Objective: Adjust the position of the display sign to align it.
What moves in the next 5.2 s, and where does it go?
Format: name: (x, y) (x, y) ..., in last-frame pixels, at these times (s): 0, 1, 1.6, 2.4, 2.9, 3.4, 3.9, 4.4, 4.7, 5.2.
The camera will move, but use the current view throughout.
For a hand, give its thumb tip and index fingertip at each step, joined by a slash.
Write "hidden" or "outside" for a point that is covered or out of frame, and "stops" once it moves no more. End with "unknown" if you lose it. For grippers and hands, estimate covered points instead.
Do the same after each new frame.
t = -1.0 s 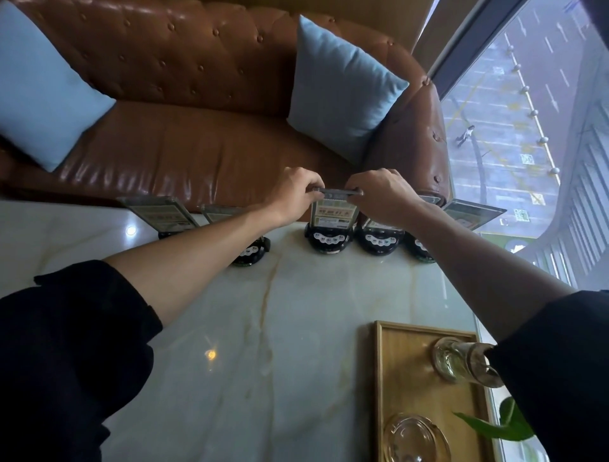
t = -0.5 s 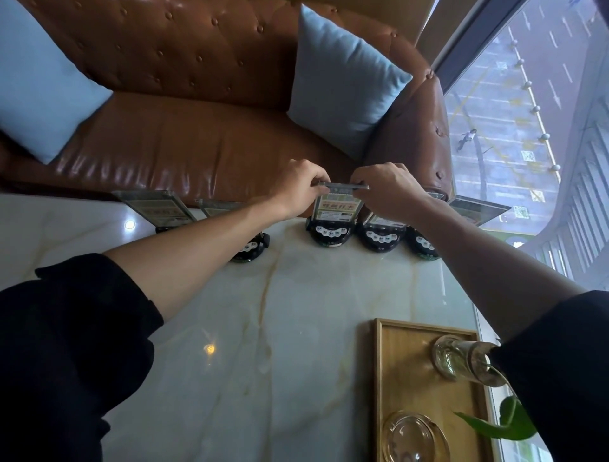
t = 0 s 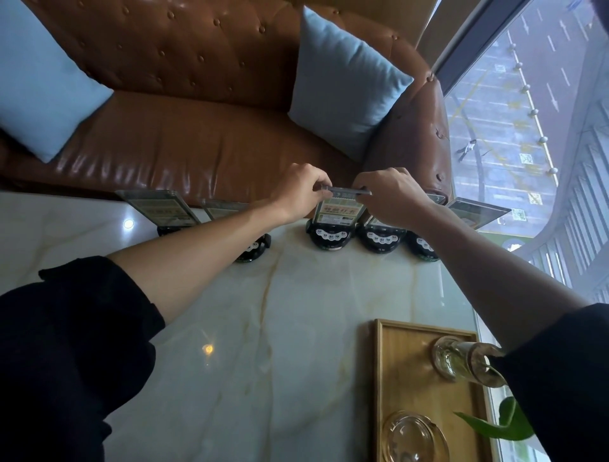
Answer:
acrylic display sign with black base: (238, 231) (238, 232) (262, 219) (278, 215) stops
acrylic display sign with black base: (165, 212) (165, 212) (165, 212) (165, 212) (164, 222) (177, 213) (213, 208) (216, 211) (215, 210) (221, 211)
left hand: (329, 192)/(329, 189) (226, 229)/(242, 205) (242, 198)/(246, 197) (263, 195)/(266, 192) (150, 220)/(157, 192) (154, 197)/(153, 198) (194, 190)/(195, 187) (196, 191)/(196, 191) (193, 193)/(195, 184) (206, 227)/(206, 191)
right hand: (363, 192)/(358, 194) (273, 200)/(276, 201) (284, 192)/(290, 199) (303, 185)/(306, 191) (185, 184)/(188, 185) (186, 183)/(188, 186) (230, 181)/(231, 182) (234, 184)/(232, 185) (231, 190)/(231, 184) (261, 235)/(275, 209)

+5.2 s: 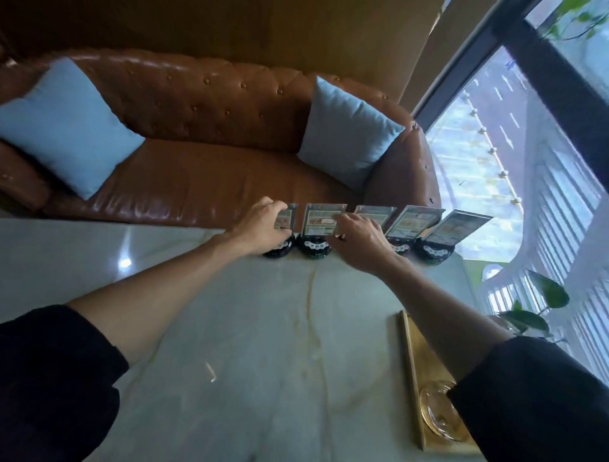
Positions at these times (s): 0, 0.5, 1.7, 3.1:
left hand: (290, 232)/(285, 208) (328, 306)/(300, 273) (400, 277)/(384, 247) (370, 210)/(384, 203)
right hand: (329, 236)/(332, 219) (357, 318)/(370, 280) (442, 283)/(434, 259) (439, 221)/(422, 213)

